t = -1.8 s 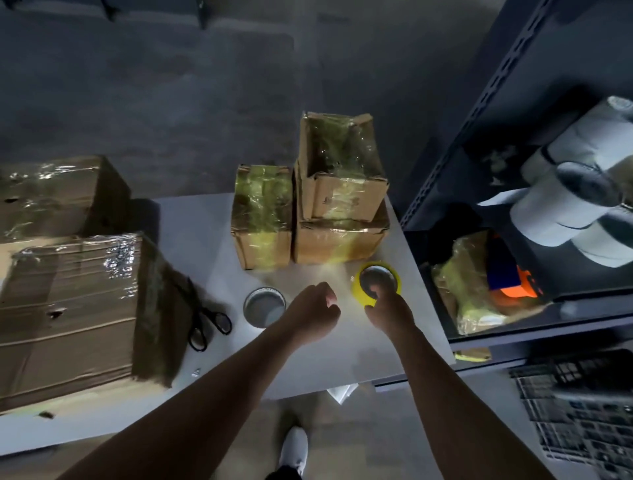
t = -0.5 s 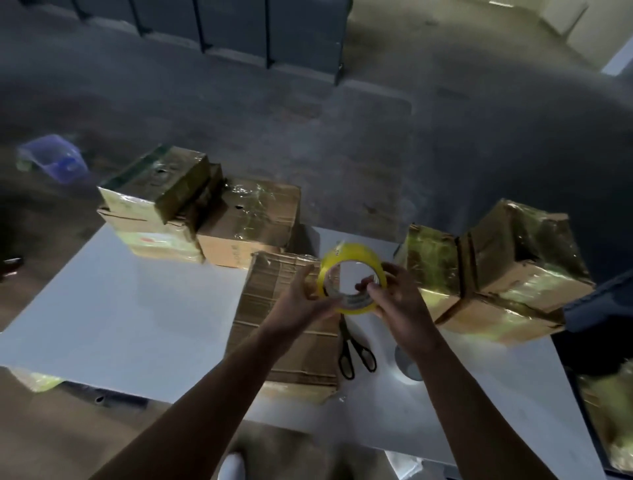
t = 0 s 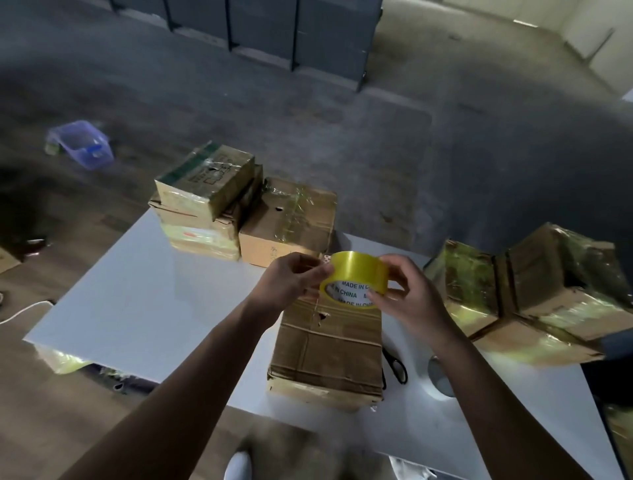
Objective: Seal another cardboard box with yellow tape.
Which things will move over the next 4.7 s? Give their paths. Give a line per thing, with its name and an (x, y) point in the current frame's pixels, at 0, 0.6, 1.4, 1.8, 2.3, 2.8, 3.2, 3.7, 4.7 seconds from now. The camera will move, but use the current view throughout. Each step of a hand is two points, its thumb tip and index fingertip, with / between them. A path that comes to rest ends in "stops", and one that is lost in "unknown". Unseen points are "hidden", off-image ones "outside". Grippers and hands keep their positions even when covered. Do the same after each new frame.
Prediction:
yellow tape roll: (353, 279) (341, 288) (346, 289) (344, 292) (337, 289) (332, 286) (330, 289) (326, 294) (321, 307)
left hand: (332, 266)/(327, 265) (313, 279)/(316, 280) (287, 264)/(310, 285) (296, 293)/(306, 292) (303, 285)/(302, 293) (286, 273)/(295, 287) (285, 286)/(285, 288) (274, 288)/(271, 293) (286, 319)/(281, 333)
right hand: (367, 295)/(375, 262) (350, 301)/(355, 268) (358, 301)/(357, 267) (355, 302)/(351, 267) (344, 297)/(339, 261) (335, 291)/(332, 256) (330, 294)/(330, 266) (318, 298)/(314, 267) (314, 320)/(313, 286)

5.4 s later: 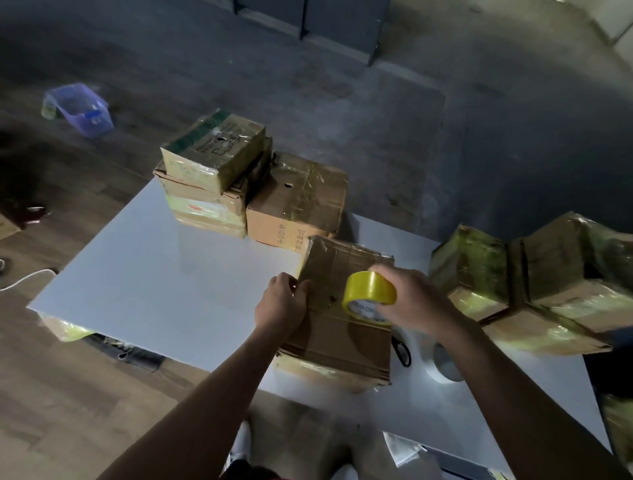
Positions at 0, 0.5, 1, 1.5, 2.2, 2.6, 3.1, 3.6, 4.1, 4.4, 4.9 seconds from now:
yellow tape roll: (369, 297) (372, 298) (371, 299) (379, 301) (426, 315) (411, 332) (386, 291) (326, 265) (311, 266) (316, 265) (350, 296)
large creased cardboard box: (336, 317) (341, 318) (348, 319) (345, 318) (347, 314) (356, 310) (334, 300) (298, 297) (285, 295) (284, 294) (290, 291)
left hand: (305, 278)/(293, 284) (327, 285)/(293, 280) (337, 307)/(332, 287) (351, 328)/(336, 290) (373, 340)/(358, 295) (398, 346)/(380, 295) (357, 298)/(343, 249) (274, 285)/(287, 248) (293, 291)/(280, 246) (297, 301)/(281, 251) (304, 298)/(296, 259)
right hand: (370, 303)/(367, 268) (367, 303)/(367, 272) (372, 304)/(374, 273) (383, 313)/(389, 288) (431, 325)/(441, 312) (403, 343)/(414, 325) (388, 300)/(393, 273) (333, 275)/(338, 249) (315, 272)/(314, 240) (324, 275)/(330, 263) (351, 302)/(360, 290)

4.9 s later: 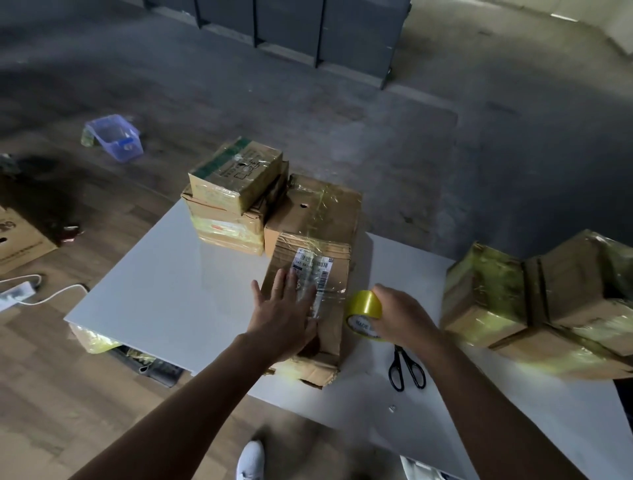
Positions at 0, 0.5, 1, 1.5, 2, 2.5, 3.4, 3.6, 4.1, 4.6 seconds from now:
yellow tape roll: (364, 313) (359, 313) (367, 296) (304, 294) (351, 301) (364, 307) (407, 341) (391, 337) (386, 328) (352, 298)
large creased cardboard box: (307, 307) (301, 308) (345, 323) (326, 327) (331, 324) (329, 322) (327, 323) (325, 320) (317, 316) (355, 338)
left hand: (319, 314)/(312, 276) (334, 313)/(309, 281) (332, 313)/(326, 312) (282, 321)/(283, 291) (304, 318)/(307, 279) (327, 327)/(315, 291) (354, 335)/(345, 297) (385, 342)/(349, 301) (363, 354)/(364, 299) (327, 328)/(329, 284)
right hand: (366, 319)/(374, 307) (368, 323)/(368, 301) (370, 296)/(374, 276) (314, 303)/(323, 267) (351, 306)/(357, 279) (365, 312)/(368, 286) (413, 344)/(415, 330) (397, 343)/(398, 323) (394, 339)/(392, 312) (355, 302)/(351, 271)

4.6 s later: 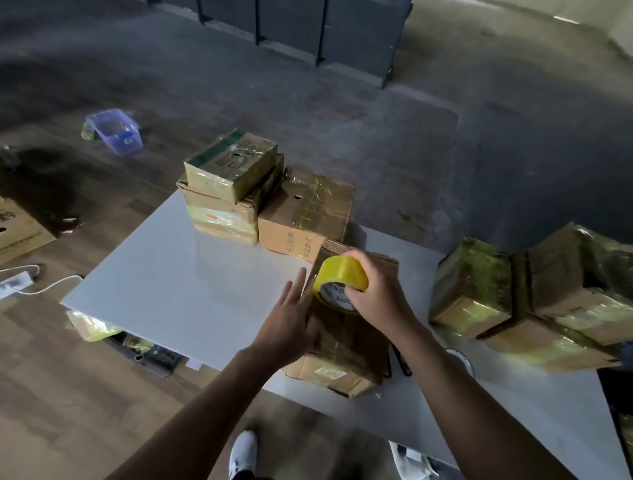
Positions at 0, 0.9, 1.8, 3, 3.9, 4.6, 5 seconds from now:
yellow tape roll: (340, 283) (373, 296) (380, 295) (387, 303) (380, 312) (420, 337) (417, 332)
large creased cardboard box: (343, 322) (350, 322) (346, 321) (328, 313) (355, 332) (359, 330) (351, 327)
left hand: (316, 312)/(319, 270) (352, 317)/(344, 271) (372, 331)/(357, 285) (356, 315)/(346, 289) (325, 329)/(324, 290) (357, 332)/(351, 292) (384, 347)/(376, 300)
right hand: (344, 287)/(340, 256) (372, 296)/(381, 269) (386, 305)/(396, 282) (395, 310)/(391, 274) (382, 315)/(375, 280) (415, 334)/(417, 308) (415, 336)/(416, 301)

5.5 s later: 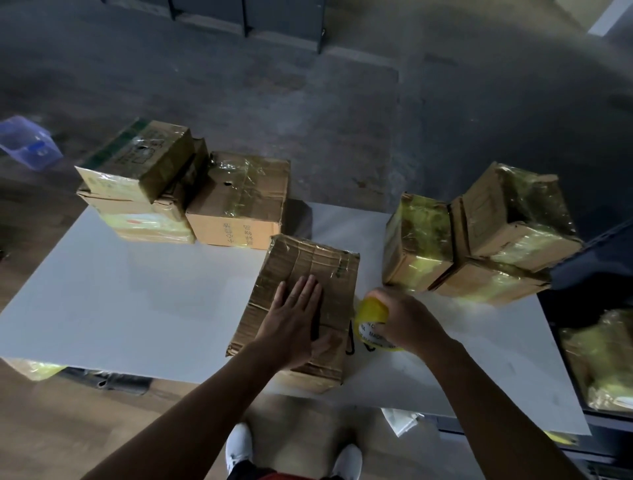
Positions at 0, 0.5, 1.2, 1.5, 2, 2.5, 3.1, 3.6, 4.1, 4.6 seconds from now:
yellow tape roll: (373, 322) (343, 324) (346, 338) (360, 329) (345, 337) (344, 339) (320, 347) (325, 352) (325, 352) (319, 355)
large creased cardboard box: (299, 311) (281, 302) (288, 304) (306, 289) (299, 287) (297, 282) (290, 280) (299, 278) stops
black-handled scissors: (355, 338) (355, 338) (355, 338) (355, 338) (355, 338) (370, 340) (374, 360) (372, 318) (376, 337) (388, 331)
left hand: (337, 330)/(318, 280) (323, 337)/(314, 286) (324, 346)/(326, 295) (337, 328)/(343, 281) (322, 326)/(332, 281) (316, 328)/(335, 289) (301, 325)/(322, 294) (318, 347)/(306, 345) (325, 342)/(296, 329) (316, 343)/(298, 328)
right hand: (372, 323)/(366, 296) (335, 333)/(349, 310) (338, 340)/(349, 310) (352, 324)/(369, 305) (342, 337)/(350, 310) (367, 343)/(372, 347) (373, 374)/(377, 381) (368, 334)/(363, 317) (376, 354)/(362, 329) (385, 342)/(377, 331)

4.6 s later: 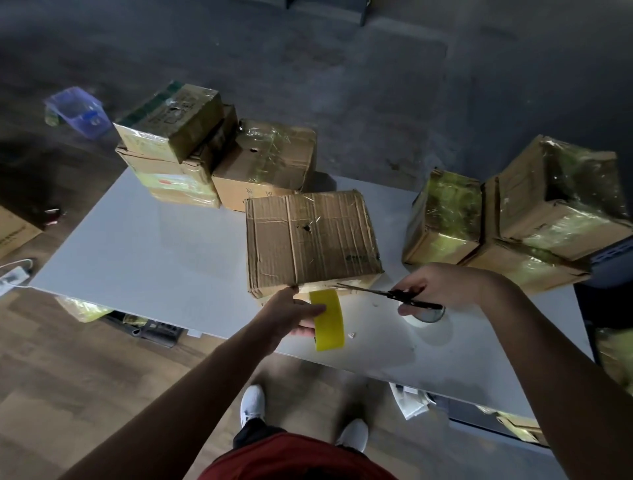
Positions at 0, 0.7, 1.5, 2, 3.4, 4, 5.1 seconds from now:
yellow tape roll: (326, 319) (322, 320) (320, 321) (320, 319) (393, 340) (446, 334) (485, 337)
black-handled scissors: (393, 294) (358, 290) (356, 286) (358, 286) (423, 293) (507, 335) (447, 310)
white tape roll: (426, 310) (426, 310) (426, 310) (426, 310) (430, 299) (520, 346) (543, 355)
left hand: (324, 307)/(308, 292) (321, 309)/(307, 289) (319, 312)/(302, 287) (320, 313)/(299, 278) (390, 335)/(386, 326) (446, 323)/(423, 308) (425, 328)/(431, 333)
right hand: (394, 312)/(387, 302) (360, 297)/(361, 297) (357, 299)/(363, 295) (368, 306)/(369, 292) (418, 313)/(421, 294) (498, 356)/(508, 348) (427, 329)/(438, 319)

